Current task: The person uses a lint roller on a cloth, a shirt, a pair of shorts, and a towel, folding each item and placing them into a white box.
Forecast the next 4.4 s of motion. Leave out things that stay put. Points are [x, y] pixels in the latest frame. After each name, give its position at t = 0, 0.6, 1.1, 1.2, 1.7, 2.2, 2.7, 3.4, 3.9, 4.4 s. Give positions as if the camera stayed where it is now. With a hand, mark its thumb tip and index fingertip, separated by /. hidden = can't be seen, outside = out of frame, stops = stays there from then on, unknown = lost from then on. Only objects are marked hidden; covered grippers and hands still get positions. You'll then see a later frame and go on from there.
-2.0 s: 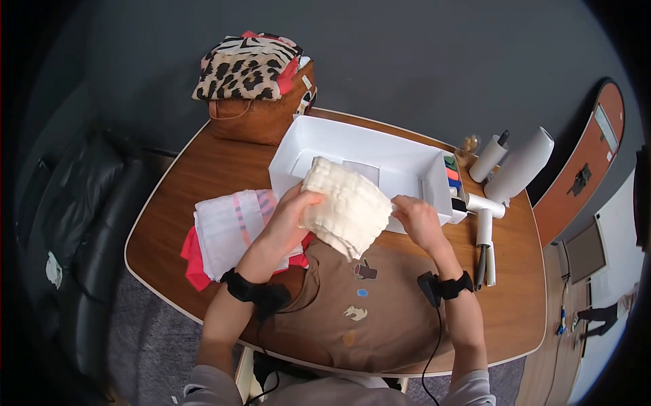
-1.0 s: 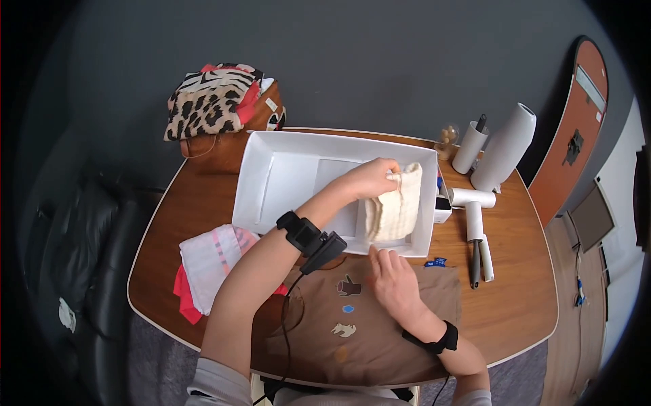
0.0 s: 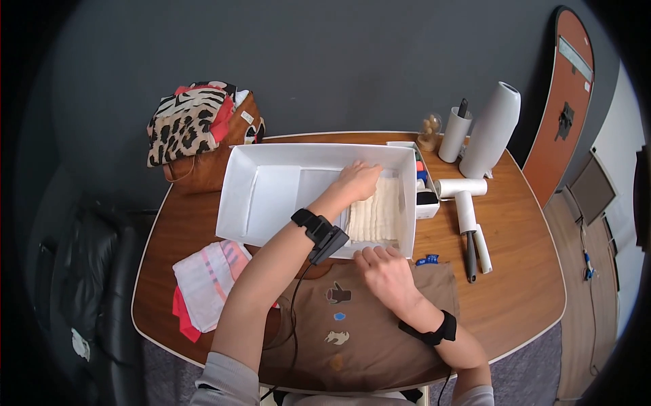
folded cream cloth: [374, 209] [362, 184] stops
large white box: [317, 199] [315, 193] [315, 186] stops
brown sleeveless shirt: [361, 325] [361, 325] [361, 325] [361, 325] [361, 325] [362, 324] [369, 297] [366, 293] stops
left hand: [375, 181]/[377, 170] [282, 241]/[285, 237] [290, 216]/[292, 211] [292, 211]/[294, 207] [306, 208]/[305, 195] [293, 296]/[289, 277] [297, 263]/[293, 240] [270, 275]/[261, 255] [314, 324]/[314, 278] [314, 323]/[314, 277]
right hand: [368, 268]/[366, 263] [365, 250]/[364, 249] [414, 271]/[414, 258] [423, 275]/[425, 266] [441, 278]/[445, 273] [443, 268]/[443, 258] [444, 245]/[448, 236] [431, 303]/[415, 257] [452, 314]/[467, 301] [456, 301]/[453, 291]

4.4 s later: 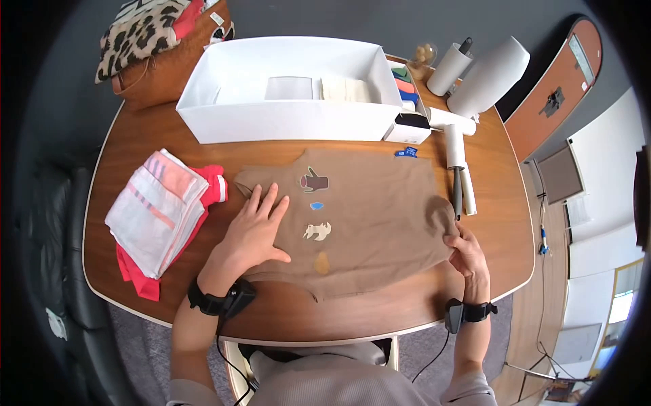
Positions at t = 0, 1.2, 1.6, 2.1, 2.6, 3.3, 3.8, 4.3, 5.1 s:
brown sleeveless shirt: [346, 219] [341, 231] stops
lint roller with dark handle: [456, 157] [454, 159] [452, 159] [324, 204] [379, 182] [444, 179] [303, 206] [368, 174] [396, 194]
left hand: [284, 257]/[284, 197] [275, 272]/[282, 204] [277, 274]/[282, 207] [263, 244]/[274, 205] [272, 254]/[277, 208] [270, 247]/[279, 209] [271, 248]/[279, 209] unknown
right hand: [447, 239]/[443, 228] [451, 196]/[466, 187] [451, 184]/[456, 181] [346, 239]/[359, 228] [390, 217]/[403, 207] [443, 204]/[453, 202] [328, 241]/[342, 231] [379, 207]/[392, 201] [398, 242]/[412, 230]

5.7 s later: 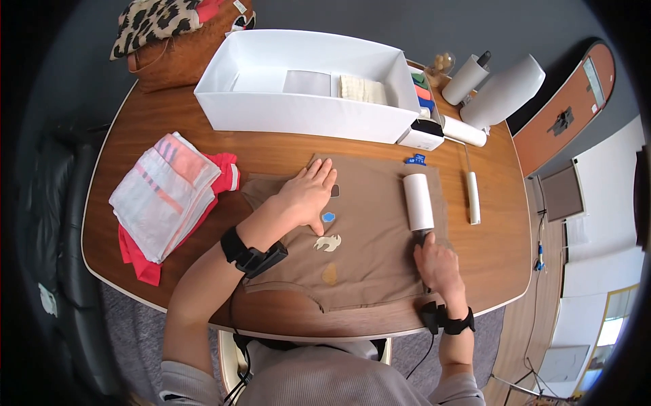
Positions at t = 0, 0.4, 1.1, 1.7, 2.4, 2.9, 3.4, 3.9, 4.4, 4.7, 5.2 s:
lint roller with dark handle: [420, 213] [454, 216] [367, 190] [458, 192] [380, 223] [453, 209] [378, 245] [431, 226] [457, 223] [375, 248] [440, 228]
right hand: [416, 248]/[430, 245] [447, 242]/[458, 241] [373, 226]/[388, 221] [451, 213]/[460, 216] [389, 261]/[401, 248] [449, 237]/[458, 233] [396, 282]/[407, 270] [430, 259]/[441, 256] [450, 259]/[456, 256] [387, 285]/[397, 270] [436, 259]/[447, 257]

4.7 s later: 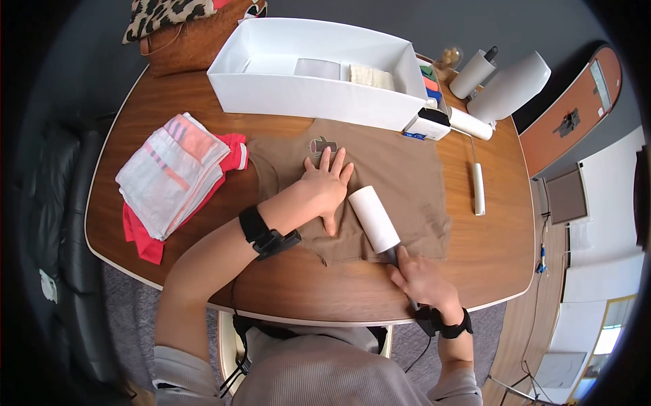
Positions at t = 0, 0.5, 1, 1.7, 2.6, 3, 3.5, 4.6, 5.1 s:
lint roller with dark handle: [379, 230] [445, 215] [439, 196] [366, 214] [398, 195] [390, 253] [420, 232] [441, 226] [432, 257]
left hand: [325, 234]/[346, 166] [314, 232]/[344, 165] [359, 169]/[357, 141] [372, 140]/[356, 140] [373, 168]/[384, 161] [367, 198]/[390, 158] [381, 194]/[403, 163] [413, 198]/[432, 182] [420, 189]/[435, 178]
right hand: [391, 268]/[401, 254] [440, 247]/[451, 246] [452, 226]/[461, 223] [389, 226]/[396, 219] [416, 210]/[422, 203] [413, 259]/[416, 246] [445, 237]/[434, 229] [468, 218]/[470, 228] [455, 242]/[459, 250]

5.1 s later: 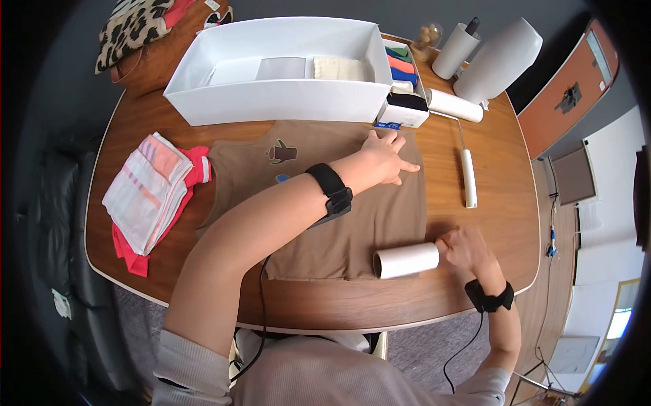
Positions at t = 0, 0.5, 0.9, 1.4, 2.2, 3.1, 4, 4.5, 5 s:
lint roller with dark handle: [415, 259] [418, 248] [306, 167] [287, 223] [302, 206] [339, 176] [356, 141] [297, 192] [285, 165]
left hand: [398, 185]/[415, 171] [360, 139]/[373, 125] [282, 125]/[292, 137] [293, 171]/[300, 141] [298, 173]/[296, 142] [297, 267]/[314, 237] [307, 311]/[336, 297] [300, 292]/[338, 257] [301, 296]/[340, 261]
right hand: [440, 242]/[447, 250] [436, 235]/[433, 241] [332, 170]/[342, 176] [305, 234]/[319, 227] [323, 226]/[338, 217] [359, 199]/[370, 204] [374, 160]/[389, 164] [322, 203]/[338, 197] [314, 179]/[332, 170]

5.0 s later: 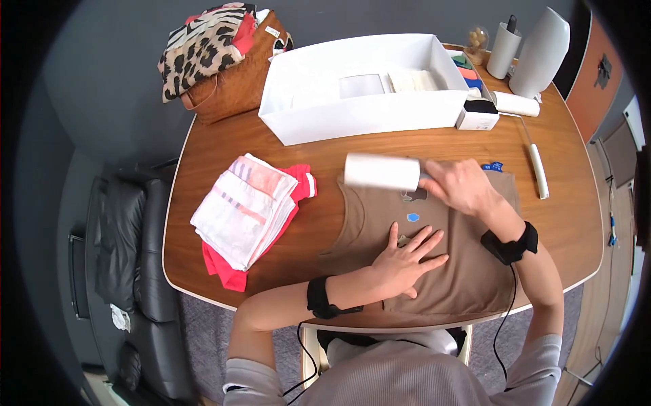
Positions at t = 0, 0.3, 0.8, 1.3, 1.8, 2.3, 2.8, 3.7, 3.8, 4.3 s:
lint roller with dark handle: [394, 174] [380, 187] [368, 164] [377, 158] [423, 200] [449, 164] [437, 184] [375, 272] [373, 287] [371, 184]
right hand: [422, 184]/[434, 175] [404, 194]/[415, 184] [396, 172]/[410, 165] [401, 168]/[411, 159] [447, 209]/[460, 204] [469, 178]/[472, 171] [459, 199]/[466, 197] [399, 279]/[412, 266] [399, 288]/[411, 275] [394, 193]/[407, 182]

